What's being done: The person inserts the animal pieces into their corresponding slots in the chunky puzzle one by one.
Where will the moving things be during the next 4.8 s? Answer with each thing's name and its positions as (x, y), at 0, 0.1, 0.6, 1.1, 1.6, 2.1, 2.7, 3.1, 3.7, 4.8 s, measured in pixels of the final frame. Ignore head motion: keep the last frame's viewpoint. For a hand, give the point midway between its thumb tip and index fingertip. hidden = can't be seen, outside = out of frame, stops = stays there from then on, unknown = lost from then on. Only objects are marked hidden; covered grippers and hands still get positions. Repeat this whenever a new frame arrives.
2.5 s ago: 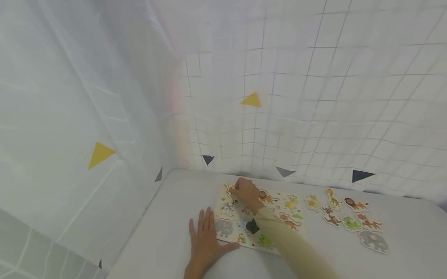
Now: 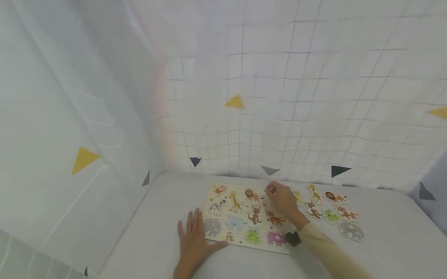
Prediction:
small yellow animal puzzle piece: (298, 197) (298, 197) (297, 197) (297, 198) (297, 198) (297, 198) (289, 197) (278, 200) stops

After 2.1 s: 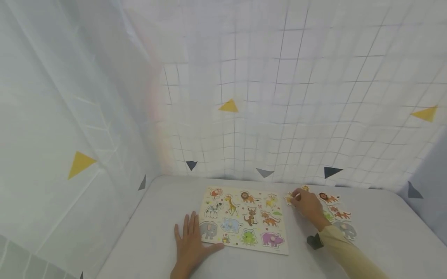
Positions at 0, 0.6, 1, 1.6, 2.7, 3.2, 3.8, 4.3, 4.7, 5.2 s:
small yellow animal puzzle piece: (291, 199) (284, 198) (273, 201) stops
right hand: (298, 199) (289, 198) (280, 200) (277, 202) (279, 201) (303, 193) (316, 195) stops

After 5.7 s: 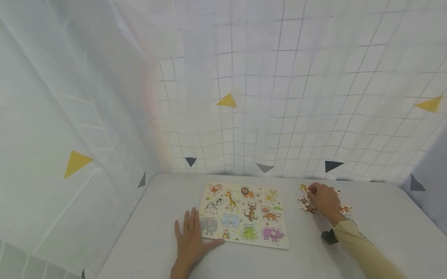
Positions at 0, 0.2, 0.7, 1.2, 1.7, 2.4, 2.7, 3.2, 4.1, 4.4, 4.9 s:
giraffe puzzle piece: (307, 192) (306, 192) (301, 189) (291, 189) (275, 191) (252, 195) (243, 197) (234, 198) stops
right hand: (315, 192) (314, 191) (308, 189) (296, 188) (281, 189) (257, 195) (249, 197) (240, 197) (237, 196) stops

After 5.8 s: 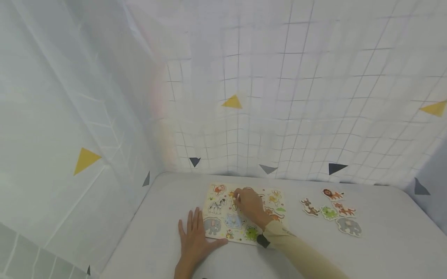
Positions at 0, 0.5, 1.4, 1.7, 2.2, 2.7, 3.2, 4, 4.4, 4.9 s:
brown kangaroo puzzle piece: (310, 208) (310, 208) (310, 208) (310, 208) (310, 208) (310, 208) (310, 207) (309, 205) (307, 205) (299, 204)
right hand: (240, 199) (239, 199) (244, 201) (245, 204) (257, 199) (279, 199) (307, 202) (317, 208) (313, 206) (305, 205)

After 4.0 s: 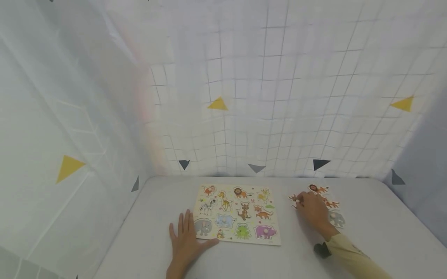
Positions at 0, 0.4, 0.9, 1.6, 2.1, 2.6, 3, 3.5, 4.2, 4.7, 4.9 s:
brown kangaroo puzzle piece: (296, 201) (294, 201) (286, 200) (274, 200) (261, 203) (249, 208) (245, 210) stops
right hand: (304, 203) (300, 201) (293, 201) (280, 199) (268, 201) (256, 207) (251, 210) (248, 211) (248, 211) (249, 211) (252, 209)

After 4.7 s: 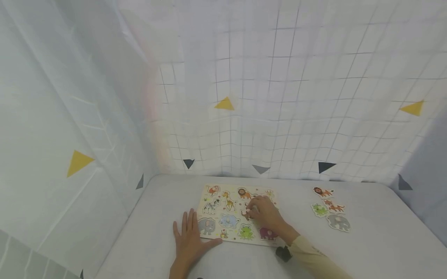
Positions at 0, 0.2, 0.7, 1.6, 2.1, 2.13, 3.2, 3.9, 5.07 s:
lion puzzle piece: (323, 192) (323, 192) (323, 192) (321, 192) (321, 192) (321, 192) (320, 193) (318, 195) (310, 189)
right hand: (253, 212) (256, 210) (283, 199) (327, 193) (330, 194) (330, 194) (328, 193) (325, 195) (315, 189)

